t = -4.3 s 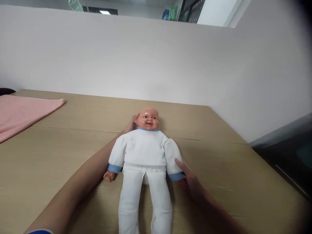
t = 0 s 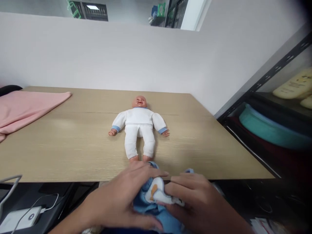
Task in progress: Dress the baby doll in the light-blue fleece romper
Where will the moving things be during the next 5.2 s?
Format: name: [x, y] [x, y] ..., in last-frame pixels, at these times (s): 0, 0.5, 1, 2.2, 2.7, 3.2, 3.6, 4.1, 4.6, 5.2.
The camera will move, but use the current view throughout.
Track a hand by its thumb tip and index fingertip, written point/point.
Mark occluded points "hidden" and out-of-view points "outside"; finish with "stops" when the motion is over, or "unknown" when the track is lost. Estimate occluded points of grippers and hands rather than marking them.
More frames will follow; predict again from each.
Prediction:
light-blue fleece romper: [157, 201] [149, 170] [147, 177] [142, 169] [143, 155] [141, 140] [138, 127] [138, 121] [133, 121] [134, 127]
left hand: [163, 231]/[167, 182] [147, 168]/[142, 153] [135, 169]/[139, 165] [135, 165]/[134, 160] [140, 142]/[138, 144] [139, 128]/[137, 130] [139, 115]/[138, 118] [137, 112]/[133, 113] [133, 98]/[137, 107] [135, 109]/[141, 117]
right hand: [167, 196]/[168, 205] [162, 163]/[162, 167] unknown

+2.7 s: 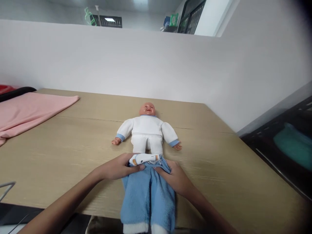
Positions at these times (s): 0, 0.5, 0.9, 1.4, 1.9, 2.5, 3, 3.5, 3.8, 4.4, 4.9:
light-blue fleece romper: [149, 185] [148, 164] [146, 153] [146, 144] [140, 144] [141, 152] [143, 159] [149, 155] [149, 149] [147, 155] [145, 176]
left hand: [146, 166]/[143, 166] [145, 147]/[143, 146] [148, 135]/[145, 136] [145, 132]/[141, 129] [142, 115]/[146, 124] [144, 129]/[150, 136] [118, 177]/[123, 172] [139, 146]/[138, 150] [145, 140]/[139, 143] [141, 146]/[140, 148] [136, 170]/[137, 168]
right hand: [154, 165]/[156, 171] [153, 150]/[154, 149] [150, 154]/[146, 147] unknown

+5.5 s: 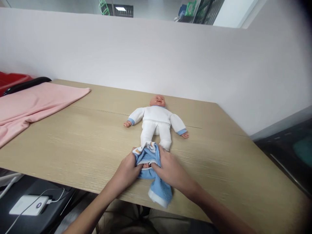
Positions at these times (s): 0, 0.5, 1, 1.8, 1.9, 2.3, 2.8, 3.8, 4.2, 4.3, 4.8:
light-blue fleece romper: [152, 168] [153, 165] [153, 160] [158, 161] [159, 162] [165, 165] [167, 167] [166, 157] [169, 157] [170, 160] [166, 172]
left hand: [142, 162]/[144, 154] [137, 159]/[141, 152] [140, 156]/[143, 146] [160, 147]/[156, 140] [164, 158]/[157, 147] [164, 164]/[165, 159] unknown
right hand: [154, 161]/[150, 150] [154, 162]/[152, 149] [151, 156]/[147, 145] [168, 152]/[161, 149] [169, 149]/[163, 149] [170, 164]/[164, 161] [186, 180]/[164, 168] [180, 159]/[170, 159] [177, 156]/[174, 151] [176, 160]/[172, 153] [175, 179]/[175, 175]

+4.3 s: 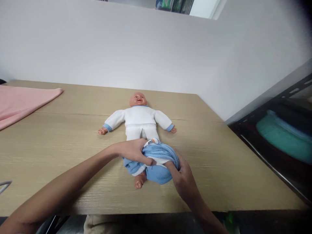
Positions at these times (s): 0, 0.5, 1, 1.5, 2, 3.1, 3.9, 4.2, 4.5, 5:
baby doll in white outfit: [140, 125] [140, 125] [140, 125] [140, 125] [140, 125] [140, 125] [141, 130] [140, 132] [140, 134] [139, 131]
light-blue fleece romper: [156, 159] [154, 170] [150, 165] [149, 159] [146, 159] [142, 149] [139, 143] [138, 145] stops
left hand: [155, 166]/[150, 162] [146, 172]/[148, 159] [148, 164]/[153, 149] [148, 162]/[153, 155] [151, 165]/[147, 153] [125, 141]/[124, 142] [126, 130]/[124, 132] [123, 125]/[123, 125] [123, 127]/[125, 129] [128, 124]/[130, 122]
right hand: [162, 158]/[158, 150] [163, 176]/[163, 171] [158, 173]/[161, 161] [163, 165]/[164, 156] [160, 159]/[159, 153] [155, 130]/[155, 132] unknown

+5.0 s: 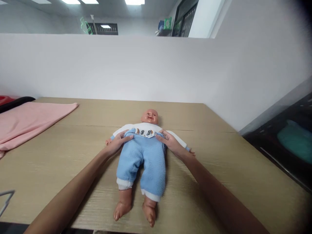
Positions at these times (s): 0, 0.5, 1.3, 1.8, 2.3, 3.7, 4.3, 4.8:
baby doll in white outfit: [145, 143] [146, 145] [145, 145] [147, 143] [147, 144] [128, 135] [129, 139] [138, 141]
right hand: [154, 135]/[155, 136] [161, 146]/[161, 147] [161, 144]/[160, 144] [165, 139]/[161, 138] [162, 141]/[165, 145] [121, 130]/[118, 128] [130, 129]/[125, 128] unknown

